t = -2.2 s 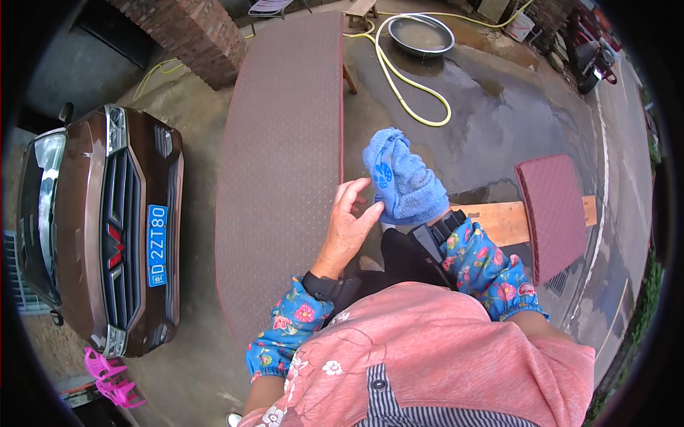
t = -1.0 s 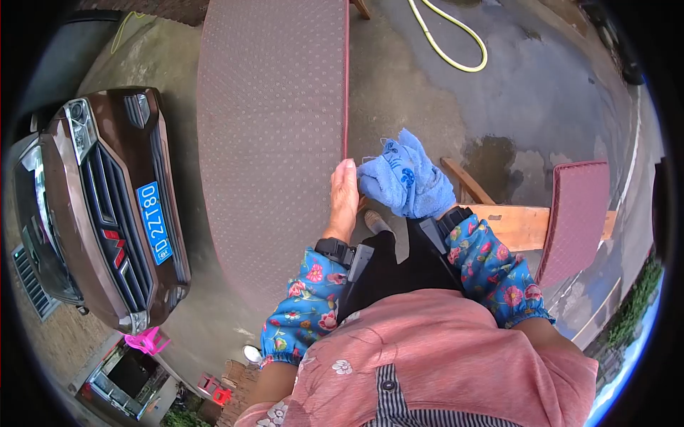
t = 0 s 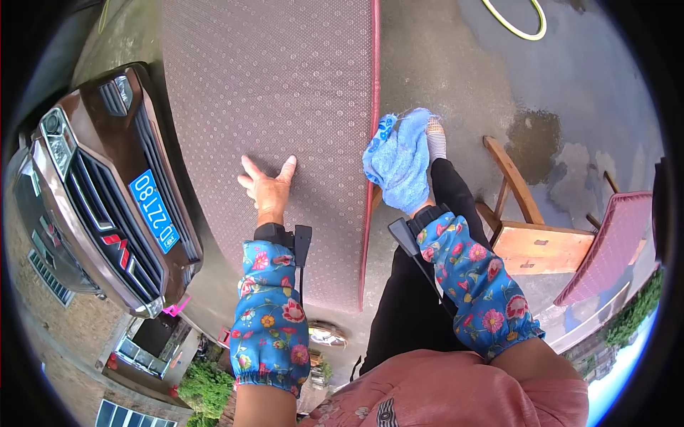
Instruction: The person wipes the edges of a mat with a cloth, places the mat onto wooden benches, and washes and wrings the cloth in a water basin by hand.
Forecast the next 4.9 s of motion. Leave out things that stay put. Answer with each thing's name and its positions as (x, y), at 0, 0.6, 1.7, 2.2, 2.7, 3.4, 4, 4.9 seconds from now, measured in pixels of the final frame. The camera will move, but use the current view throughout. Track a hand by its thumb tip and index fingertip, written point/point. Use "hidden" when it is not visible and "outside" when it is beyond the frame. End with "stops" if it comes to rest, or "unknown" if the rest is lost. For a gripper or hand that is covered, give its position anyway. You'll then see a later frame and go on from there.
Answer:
blue cloth: (399, 160) (407, 122) (407, 79) (416, 13) outside outside outside outside
left hand: (296, 161)/(242, 156) (303, 162)/(249, 154) (302, 167)/(249, 156) (303, 172)/(250, 160) (299, 176)/(249, 159) outside outside outside
right hand: (381, 145)/(387, 129) (387, 97)/(386, 79) (389, 70)/(387, 56) outside outside outside outside outside

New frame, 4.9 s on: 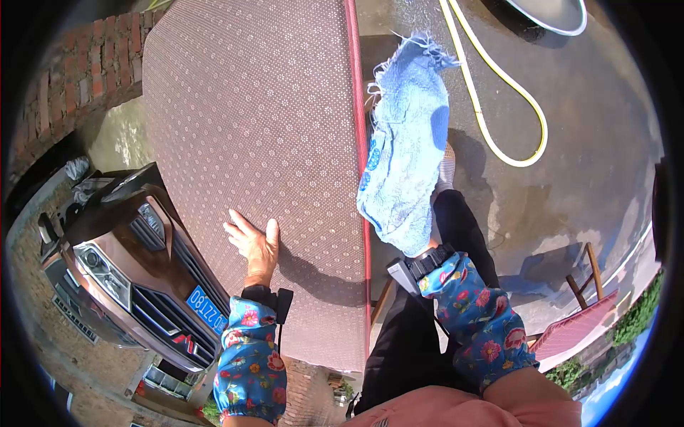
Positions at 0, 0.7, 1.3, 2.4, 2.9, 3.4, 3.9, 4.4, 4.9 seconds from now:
blue cloth: (406, 149) (394, 151) (394, 90) outside outside outside outside outside outside
right hand: (379, 188)/(377, 160) (371, 133)/(370, 104) (354, 78)/(354, 46) outside outside outside outside outside outside

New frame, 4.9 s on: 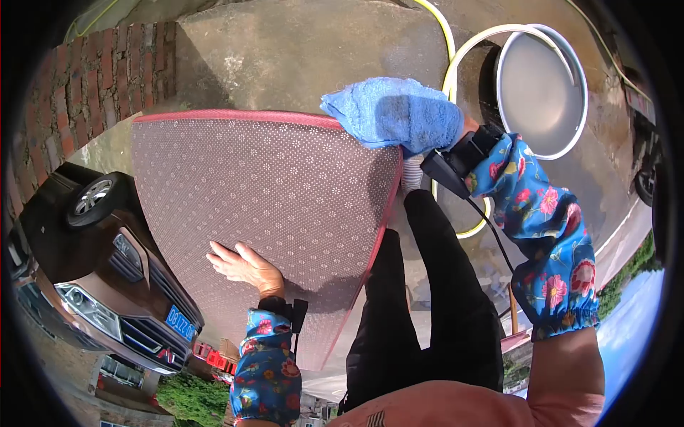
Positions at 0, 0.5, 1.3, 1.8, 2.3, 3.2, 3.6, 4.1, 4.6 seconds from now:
blue cloth: (393, 114) (396, 142) (388, 175) (393, 244) (463, 227) (544, 109) (529, 90) stops
left hand: (240, 241)/(211, 243) (238, 241)/(210, 242) (238, 237)/(210, 238) (250, 235)/(219, 229) (276, 292)/(266, 278) (295, 249)/(289, 229) (289, 173)/(286, 157) outside unknown
right hand: (365, 133)/(341, 109) (392, 159)/(396, 128) (374, 232)/(381, 212) (419, 281)/(410, 274) (520, 385)/(497, 383) (578, 195)/(585, 177) (527, 246)/(521, 244) (483, 247)/(479, 238) (405, 231)/(403, 222)

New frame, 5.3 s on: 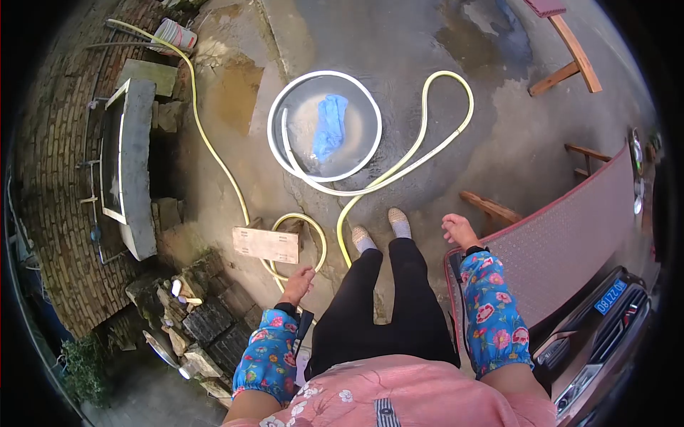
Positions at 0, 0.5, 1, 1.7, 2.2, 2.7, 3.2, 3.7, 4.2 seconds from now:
blue cloth: (329, 127) (329, 127) (329, 128) (312, 127) (333, 142) (336, 144) (326, 148) (340, 145) (329, 153)
left hand: (313, 271)/(312, 268) (335, 180)/(331, 173) (326, 161)/(323, 150) (284, 134)/(283, 129) (333, 163)/(330, 155) (322, 145)/(319, 144) (318, 133)/(329, 129) (322, 147)/(326, 147) (323, 135)/(330, 133)
right hand: (446, 221)/(443, 220) (381, 157)/(379, 155) (347, 124)/(342, 122) (337, 94)/(338, 93) (361, 125)/(357, 123) (349, 125)/(351, 119) (323, 141)/(323, 141) (350, 124)/(350, 119) (321, 149)/(327, 151)

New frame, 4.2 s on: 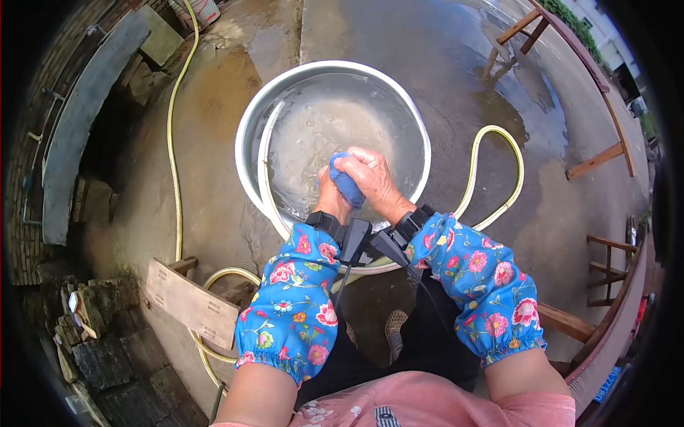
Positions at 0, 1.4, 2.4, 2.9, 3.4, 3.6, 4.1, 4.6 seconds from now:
blue cloth: (346, 179) (356, 175) (357, 172) (347, 172) (345, 176) (356, 170) (345, 168) (356, 176)
left hand: (334, 152)/(348, 153) (341, 158)/(343, 161) (337, 150)/(345, 149) (332, 156)/(321, 161) (329, 149)/(338, 151) (337, 157)/(340, 158) (335, 158)/(328, 165) (339, 146)/(350, 152)
right hand: (340, 159)/(348, 170) (359, 149)/(363, 147) (349, 145)/(358, 150) (362, 162)/(369, 164) (330, 147)/(339, 153) (362, 149)/(368, 154) (355, 158)/(361, 162) (344, 146)/(354, 150)

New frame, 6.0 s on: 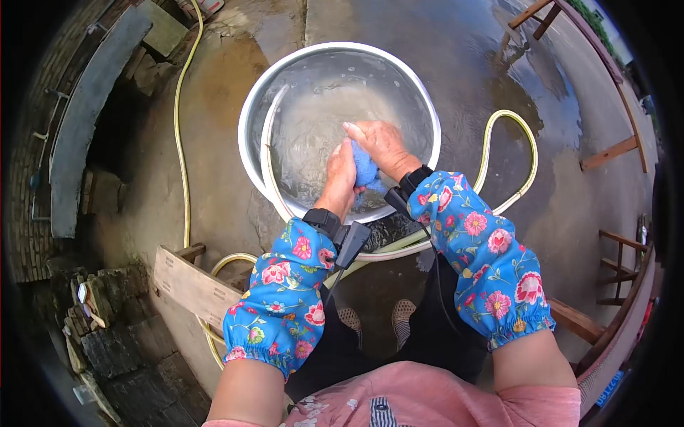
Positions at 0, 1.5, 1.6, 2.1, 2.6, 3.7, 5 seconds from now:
blue cloth: (363, 167) (366, 144) (365, 149) (341, 159) (341, 173) (346, 151) (360, 161)
left hand: (346, 136)/(360, 147) (354, 128)/(354, 134) (344, 121)/(346, 126) (336, 128)/(349, 138) (320, 126)/(339, 132) (339, 120)/(357, 123) (341, 133)/(354, 138)
right hand: (347, 126)/(357, 138) (376, 101)/(373, 102) (379, 111)/(379, 109) (339, 135)/(343, 138) (323, 142)/(332, 143) (331, 122)/(331, 129) (352, 127)/(359, 128)

